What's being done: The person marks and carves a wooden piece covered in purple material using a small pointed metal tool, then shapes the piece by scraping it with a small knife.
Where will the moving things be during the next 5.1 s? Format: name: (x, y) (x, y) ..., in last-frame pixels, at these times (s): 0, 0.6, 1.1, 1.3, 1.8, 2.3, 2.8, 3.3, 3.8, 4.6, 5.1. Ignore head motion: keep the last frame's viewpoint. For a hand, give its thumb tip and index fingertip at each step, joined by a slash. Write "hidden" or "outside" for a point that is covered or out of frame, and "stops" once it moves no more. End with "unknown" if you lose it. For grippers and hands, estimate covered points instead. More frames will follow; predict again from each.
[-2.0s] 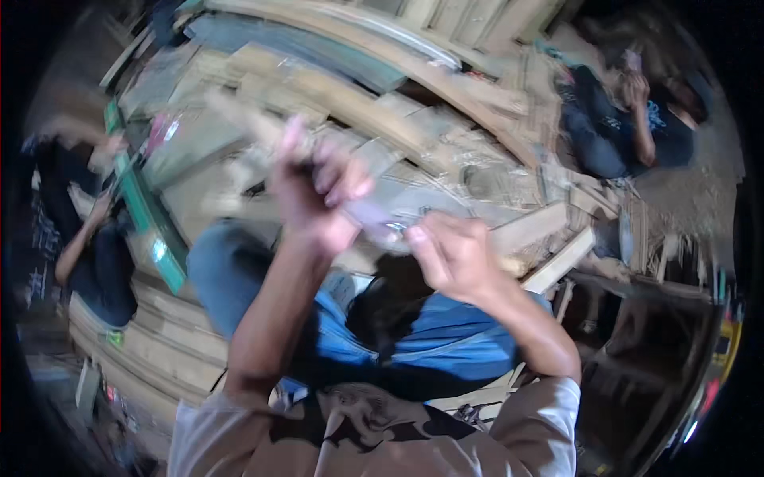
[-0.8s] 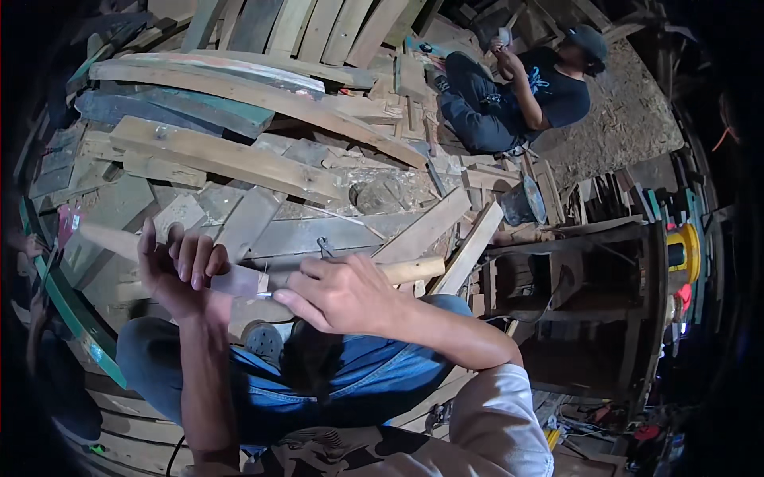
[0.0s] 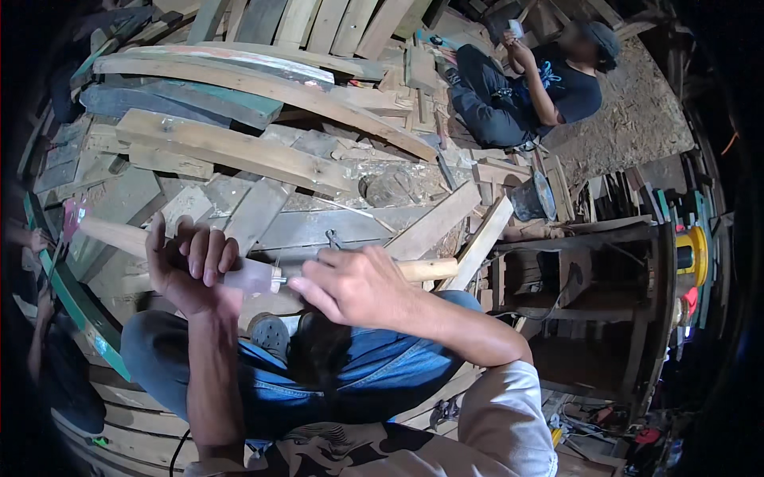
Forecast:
wooden stick wrapped in purple sandpaper: (185, 255) (177, 254) (175, 254) (175, 252) (177, 260) (173, 252) (175, 249) (166, 262) (276, 306) (281, 294) (281, 305)
metal carving tool with wooden handle: (403, 271) (395, 274) (391, 275) (393, 279) (389, 284) (294, 274) (286, 265) (312, 243) (360, 233) (321, 231) (314, 232)
left hand: (151, 212)/(177, 248) (148, 213)/(174, 250) (146, 213)/(173, 251) (148, 216)/(175, 252) (151, 221)/(176, 267) (154, 207)/(183, 252) (170, 215)/(192, 244) (194, 269)/(220, 235) (278, 233)/(313, 234) (303, 246)/(310, 215) (307, 263)/(305, 221)
right hand: (296, 285)/(320, 280) (292, 283)/(317, 282) (289, 280)/(310, 278) (288, 280)/(306, 279) (288, 288)/(300, 284) (299, 277)/(315, 278) (293, 269)/(310, 270) (300, 257)/(296, 224) (343, 233)/(326, 209) (326, 240)/(338, 242) (319, 242)/(331, 244)

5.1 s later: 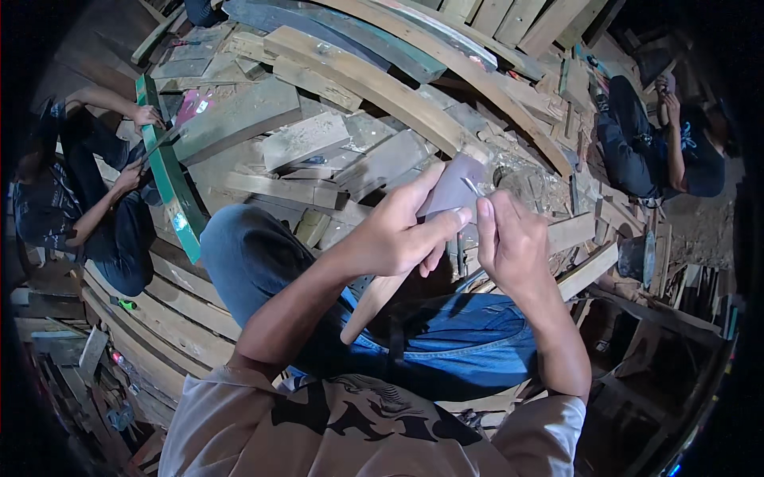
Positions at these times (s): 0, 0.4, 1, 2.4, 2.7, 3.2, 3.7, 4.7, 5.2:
left hand: (463, 215)/(470, 177) (458, 208)/(465, 181) (469, 202)/(461, 179) (469, 210)/(465, 176) (462, 205)/(460, 171) stops
right hand: (477, 202)/(486, 208) (471, 203)/(485, 210) (473, 198)/(490, 208) (485, 195)/(487, 207) (478, 194)/(486, 204) (474, 195)/(481, 202) (478, 190)/(484, 198) (480, 186)/(491, 192) (486, 183)/(494, 191)

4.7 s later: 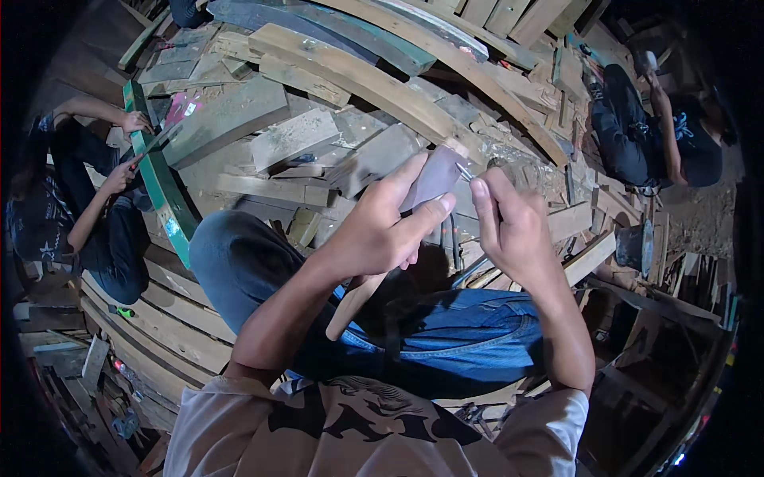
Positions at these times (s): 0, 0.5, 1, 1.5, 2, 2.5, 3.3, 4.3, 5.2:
metal carving tool with wooden handle: (467, 174) (471, 173) (473, 169) (464, 176) (456, 184) (468, 176) (462, 182) (474, 175) (462, 189)
left hand: (453, 200)/(450, 163) (453, 199)/(449, 163) (451, 196)/(451, 165) (453, 195)/(449, 183) (451, 191)/(451, 176) (454, 192)/(450, 184) (451, 193)/(450, 183) (451, 195)/(454, 176) (451, 194)/(451, 183)
right hand: (471, 182)/(483, 188) (477, 179)/(486, 186) (476, 179)/(488, 184) (469, 186)/(479, 191) (458, 198)/(473, 201) (472, 187)/(487, 193) (468, 190)/(484, 195) (474, 187)/(488, 196) (467, 201)/(483, 202)

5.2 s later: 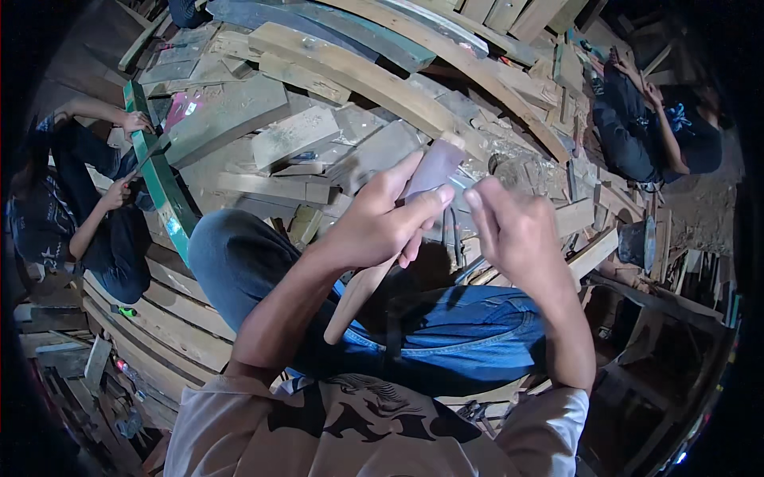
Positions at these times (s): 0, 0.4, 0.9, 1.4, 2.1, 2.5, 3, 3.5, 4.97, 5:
wooden stick wrapped in purple sandpaper: (395, 236) (391, 238) (392, 238) (393, 240) (393, 241) (390, 244) (391, 243) (396, 241) (412, 218) (413, 212)
metal carving tool with wooden handle: (461, 184) (456, 188) (454, 190) (464, 179) (462, 180) (439, 209) (447, 198) (459, 184) (486, 164) (478, 170)
left hand: (449, 188)/(450, 177) (447, 193)/(448, 168) (446, 191)/(448, 180) (447, 191)/(451, 174) (459, 237)/(455, 175) (446, 237)/(453, 181) (442, 241)/(444, 206) (445, 231)/(451, 192) (444, 177)/(440, 174) (436, 169)/(437, 167)
right hand: (466, 195)/(483, 196) (469, 195)/(487, 198) (462, 205)/(478, 203) (472, 191)/(487, 194) (466, 201)/(486, 203) (448, 221)/(466, 219) (456, 207)/(474, 211) (462, 199)/(476, 197) (483, 176)/(494, 186) (478, 181)/(488, 190)

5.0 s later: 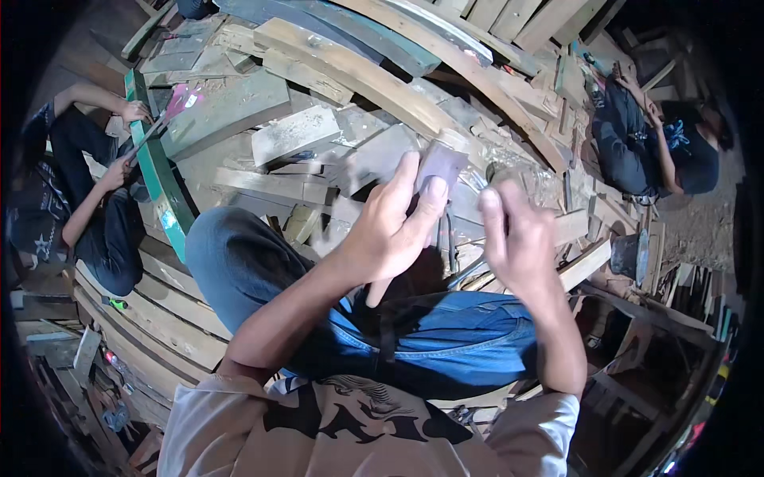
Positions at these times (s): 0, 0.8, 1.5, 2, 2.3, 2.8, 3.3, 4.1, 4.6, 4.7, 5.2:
wooden stick wrapped in purple sandpaper: (414, 219) (472, 202) (446, 143) (448, 144) (449, 150) (452, 150) (455, 148) (461, 159) (463, 159) (464, 155) (460, 146)
metal carving tool with wooden handle: (481, 181) (490, 199) (436, 219) (439, 212) (424, 232) (432, 223) (445, 209) (494, 259) (500, 261) (505, 257) (464, 210)
left hand: (440, 178)/(440, 176) (432, 175)/(453, 208) (397, 150)/(457, 178) (405, 161)/(456, 179) (406, 158)/(456, 178) (406, 160)/(456, 184) (411, 158)/(458, 182) (416, 165)/(460, 194) (418, 164)/(462, 193) (419, 162)/(463, 189) (409, 155)/(458, 185)
right hand: (481, 192)/(489, 201) (504, 201)/(494, 167) (435, 234)/(453, 237) (439, 224)/(458, 223) (426, 239)/(449, 238) (435, 232)/(457, 237) (445, 221)/(464, 221) (438, 241)/(458, 238) (445, 242)/(464, 234) (447, 238)/(464, 230) (460, 219)/(478, 221)

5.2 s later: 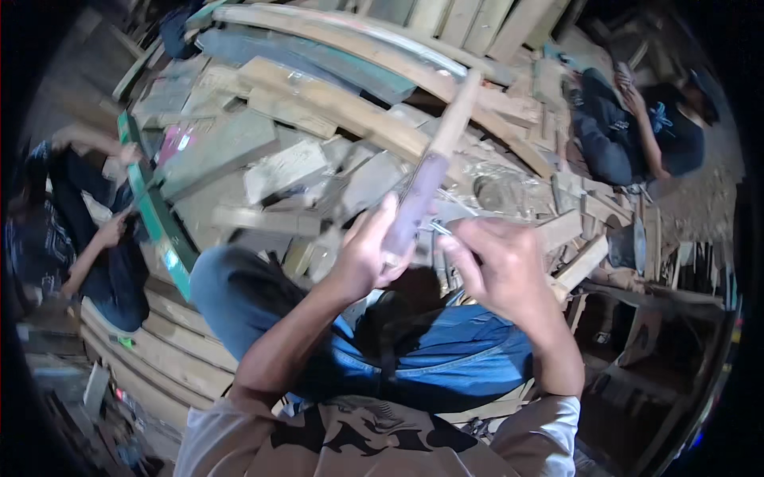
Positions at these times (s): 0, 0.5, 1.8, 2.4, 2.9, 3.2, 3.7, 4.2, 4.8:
wooden stick wrapped in purple sandpaper: (432, 169) (409, 155) outside (454, 81) hidden (694, 193) (661, 225) (620, 208) (617, 234)
metal carving tool with wooden handle: (442, 230) (509, 176) (348, 95) (467, 175) (324, 136) (321, 199) (423, 301) (392, 292) (383, 291)
left hand: (385, 185)/(436, 206) (377, 188)/(411, 198) (262, 24)/(349, 27) (374, 122)/(449, 141) unknown
right hand: (438, 239)/(456, 238) (512, 187)/(499, 188) (365, 102)/(375, 114) (368, 117)/(373, 111) (291, 130)/(307, 142) (261, 219)/(269, 220) (315, 209)/(322, 226) (307, 173)/(271, 210) (282, 190)/(271, 215)

